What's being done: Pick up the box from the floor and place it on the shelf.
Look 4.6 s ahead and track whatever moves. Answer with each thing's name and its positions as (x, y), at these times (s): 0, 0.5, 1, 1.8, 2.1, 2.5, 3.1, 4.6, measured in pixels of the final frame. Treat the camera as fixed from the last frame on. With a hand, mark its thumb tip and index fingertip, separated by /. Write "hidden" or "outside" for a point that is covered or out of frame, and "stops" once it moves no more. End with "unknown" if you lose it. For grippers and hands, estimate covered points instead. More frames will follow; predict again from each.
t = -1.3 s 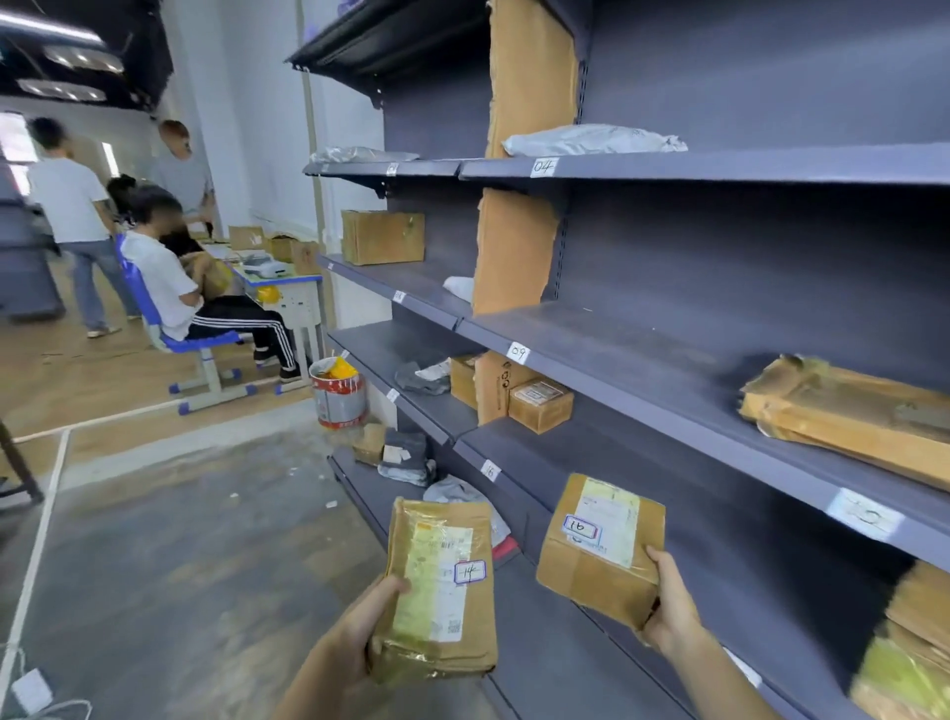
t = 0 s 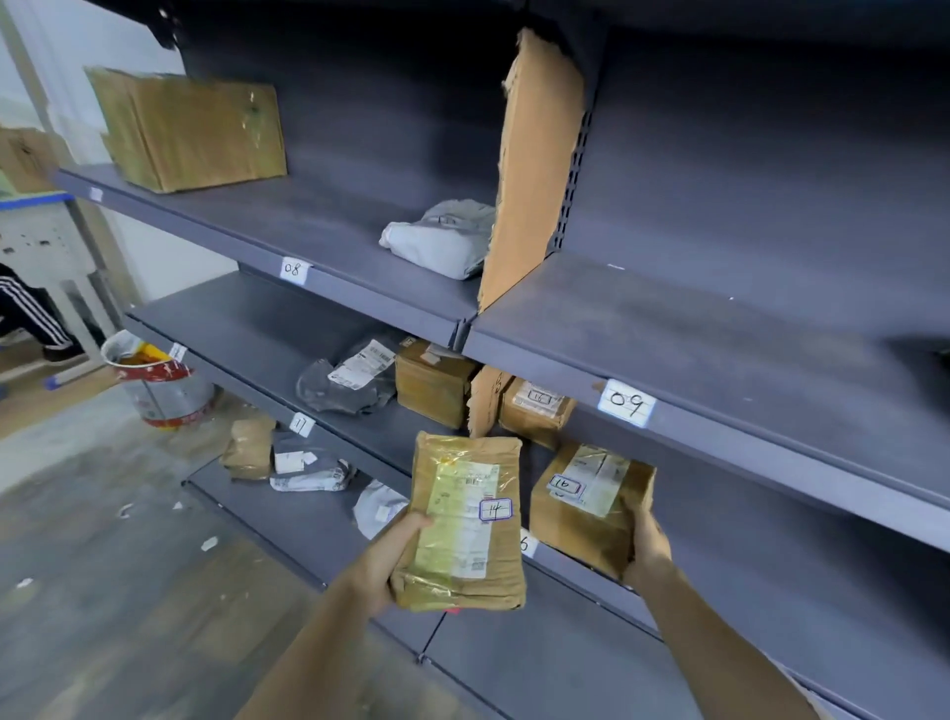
small cardboard box labeled 16: (592, 506) (603, 465) (612, 433) (602, 424) (602, 424) (602, 424) (602, 424) hidden
flat yellow-taped box labeled 14: (462, 521) (458, 515) (470, 502) (507, 518) (585, 556) (762, 648) outside outside
left hand: (437, 520)/(452, 524) (437, 510)/(439, 519) (443, 502)/(455, 499) (486, 515)/(488, 512) (558, 546)/(565, 542) (737, 632)/(732, 630) outside outside

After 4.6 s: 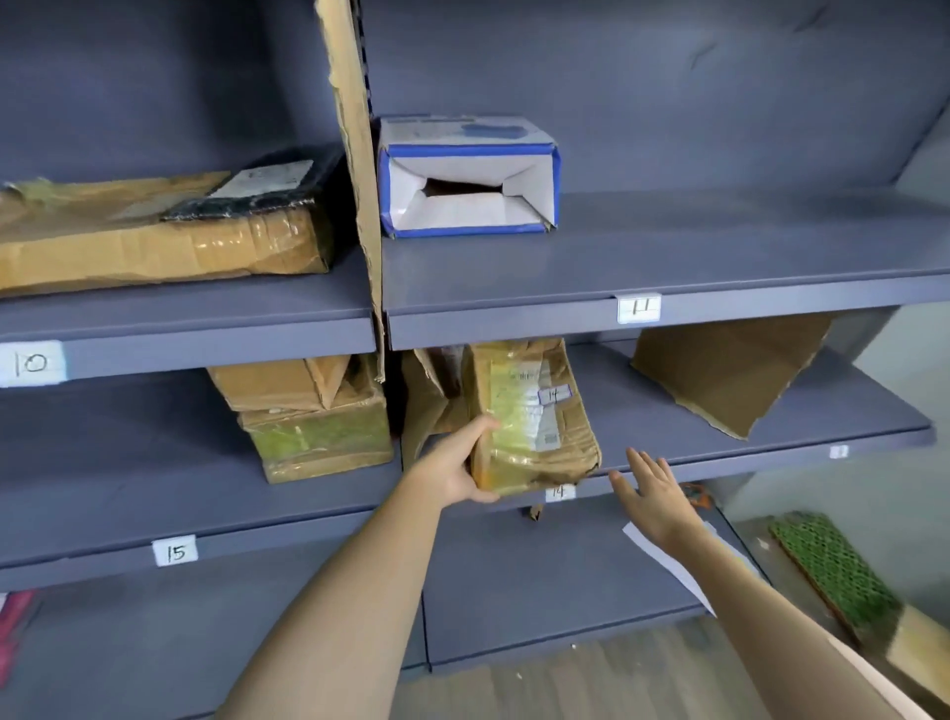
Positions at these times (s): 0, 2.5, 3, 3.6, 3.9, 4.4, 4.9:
flat yellow-taped box labeled 14: (528, 414) (483, 366) hidden hidden hidden hidden hidden
left hand: (509, 426)/(496, 430) (531, 374)/(522, 373) outside outside outside outside outside
right hand: (609, 471)/(627, 446) (713, 462)/(732, 438) outside outside outside outside outside

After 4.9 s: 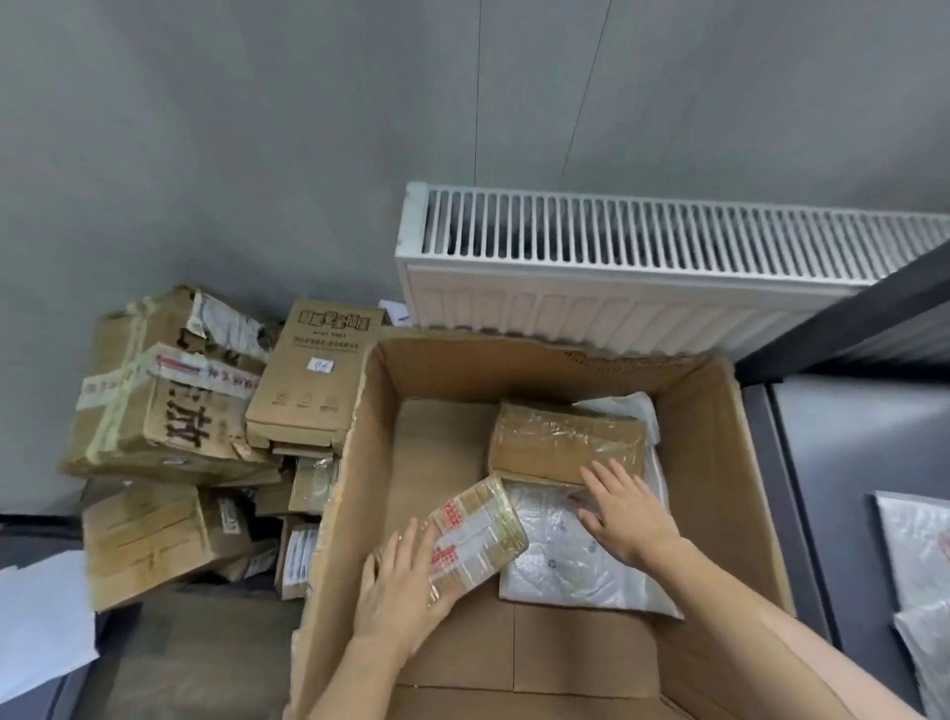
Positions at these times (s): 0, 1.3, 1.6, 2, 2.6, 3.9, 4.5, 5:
taped box with red print labeled 02: (463, 540) (509, 526) (498, 536) (454, 526) (448, 530) (446, 564) (443, 570) (449, 575)
long brown taped box labeled 11: (567, 447) (567, 447) (567, 447) (567, 447) (568, 440) (583, 548) (558, 587) (573, 608)
left hand: (455, 577)/(427, 510) (470, 554)/(456, 515) (466, 555)/(454, 516) (429, 537)/(418, 505) (425, 539)/(419, 513) (410, 599)/(412, 560) (418, 599)/(406, 552) (414, 595)/(404, 555)
right hand: (576, 500)/(579, 455) (530, 489)/(523, 473) (519, 510)/(512, 475) (572, 494)/(584, 428) (578, 482)/(566, 412) (614, 541)/(594, 560) (516, 503)/(521, 477) (559, 518)/(584, 502)

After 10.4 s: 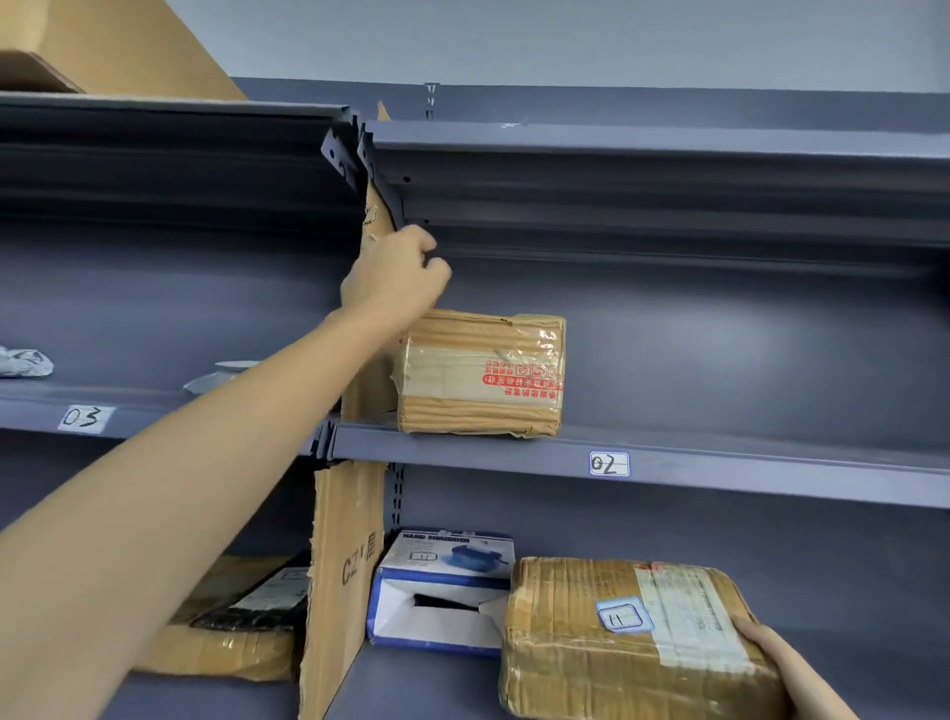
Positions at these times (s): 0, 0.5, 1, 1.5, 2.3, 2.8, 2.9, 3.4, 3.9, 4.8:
taped box with red print labeled 02: (481, 374) hidden hidden hidden (435, 375) (435, 375) (435, 375) (435, 375) (435, 375) hidden
long brown taped box labeled 11: hidden hidden hidden hidden (660, 629) (561, 552) (541, 545) (482, 533) (474, 527) hidden

